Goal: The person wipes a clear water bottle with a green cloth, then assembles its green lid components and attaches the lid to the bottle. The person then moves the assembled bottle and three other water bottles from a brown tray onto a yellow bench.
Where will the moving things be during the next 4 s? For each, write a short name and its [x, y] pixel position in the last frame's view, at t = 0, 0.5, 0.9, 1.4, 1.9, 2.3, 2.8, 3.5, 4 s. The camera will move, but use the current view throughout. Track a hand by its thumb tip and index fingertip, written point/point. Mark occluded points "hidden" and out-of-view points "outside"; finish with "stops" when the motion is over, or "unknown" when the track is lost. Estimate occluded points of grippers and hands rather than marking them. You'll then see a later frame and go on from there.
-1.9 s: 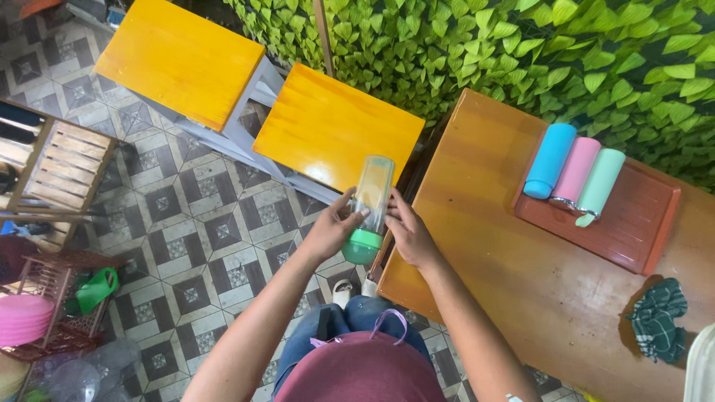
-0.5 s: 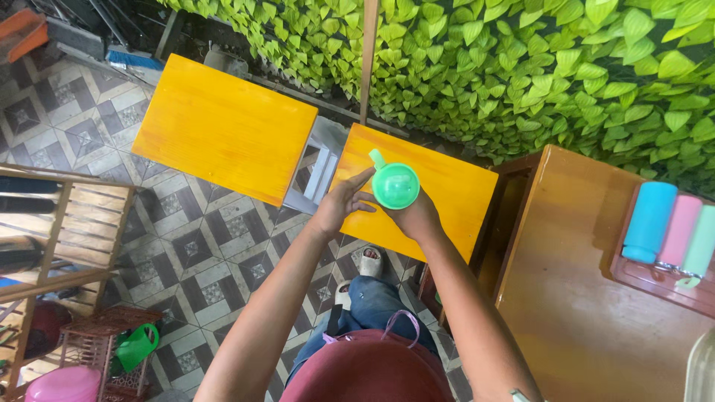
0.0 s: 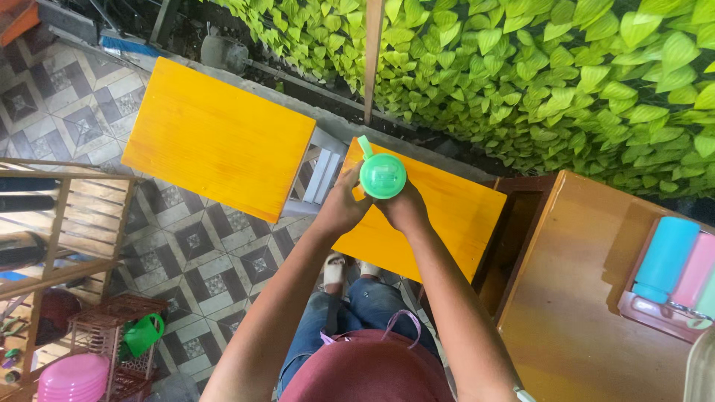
blue bottle: [666, 259] [666, 259] [666, 259] [666, 259] [666, 259] [666, 259] [666, 259] [683, 255] [531, 223]
left hand: [374, 198]/[366, 160] [369, 192]/[364, 158] [346, 190]/[347, 149] [375, 148]/[376, 100] [515, 219]/[526, 177] [603, 268]/[617, 233] [611, 277]/[616, 254] [616, 266]/[641, 229] [506, 237]/[509, 198]
right hand: [369, 194]/[377, 174] [369, 191]/[376, 169] [379, 203]/[401, 162] [444, 192]/[476, 148] [572, 257]/[616, 230] [641, 303]/[689, 300] [624, 284]/[665, 292] [658, 281]/[714, 287] [526, 238]/[562, 216]

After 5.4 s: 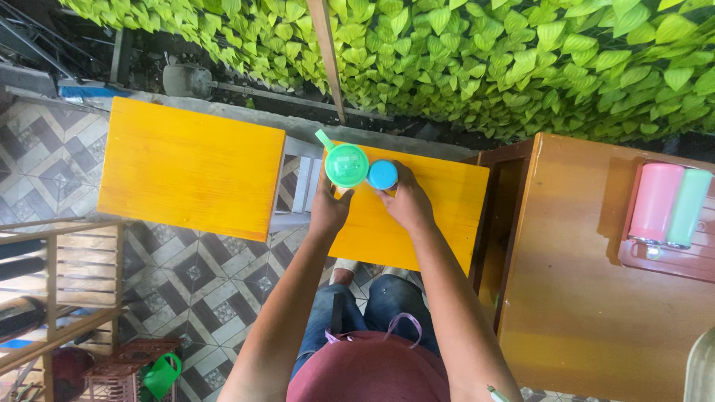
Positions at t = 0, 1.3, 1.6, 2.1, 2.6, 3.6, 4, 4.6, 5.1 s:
pink bottle with steel cap: [655, 203] [655, 203] [655, 203] [661, 192] [668, 202] [602, 195] [495, 188] [419, 185] [414, 181]
left hand: [351, 192]/[328, 163] [581, 184]/[562, 164] [597, 192]/[577, 172] [587, 201]/[570, 183] [584, 204]/[567, 185] [526, 199]/[521, 171] [464, 213]/[451, 177] [422, 217]/[401, 181] [420, 216]/[398, 181]
right hand: [377, 190]/[392, 162] [630, 227]/[690, 222] [633, 224]/[686, 222] [619, 226]/[669, 221] [633, 233]/[675, 231] [584, 204]/[636, 188] [482, 197]/[514, 173] [413, 198]/[430, 167] [407, 194]/[423, 160]

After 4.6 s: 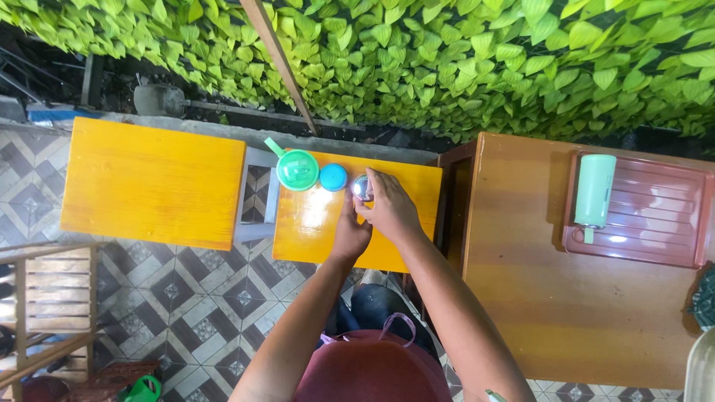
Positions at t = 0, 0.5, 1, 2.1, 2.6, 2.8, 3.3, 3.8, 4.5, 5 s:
mint green bottle with steel cap: [594, 191] [594, 191] [594, 191] [594, 191] [594, 191] [577, 178] [586, 186] [561, 190] [449, 198] [414, 210]
left hand: [372, 217]/[349, 184] [370, 216]/[348, 184] [368, 213]/[347, 189] [478, 187]/[465, 165] [531, 217]/[522, 192] [529, 224]/[521, 199] [526, 225]/[517, 201] [523, 208]/[513, 186] [432, 212]/[421, 194] [403, 218]/[407, 215]
right hand: [357, 199]/[371, 168] [351, 195]/[364, 162] [351, 195]/[370, 154] [523, 200]/[572, 178] [568, 214]/[617, 209] [555, 211]/[597, 204] [573, 213]/[584, 211] [554, 215]/[550, 218] [448, 227]/[463, 213] [411, 226]/[434, 215]

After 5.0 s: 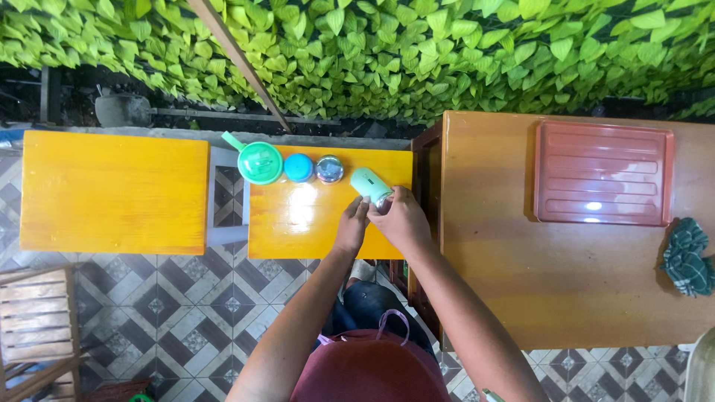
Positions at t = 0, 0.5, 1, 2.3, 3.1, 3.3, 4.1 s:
mint green bottle with steel cap: [372, 188] [355, 175] [359, 171] [366, 180] stops
left hand: [365, 199]/[371, 196] [350, 197]/[357, 188] [342, 220]/[343, 212] [324, 211]/[327, 191] [429, 251]/[432, 226] [460, 272]/[463, 247] [593, 371]/[582, 337]
right hand: [370, 204]/[393, 191] [350, 188]/[372, 176] [347, 183]/[369, 167] [395, 205]/[418, 167] [543, 320]/[562, 277] [566, 348]/[590, 312] outside

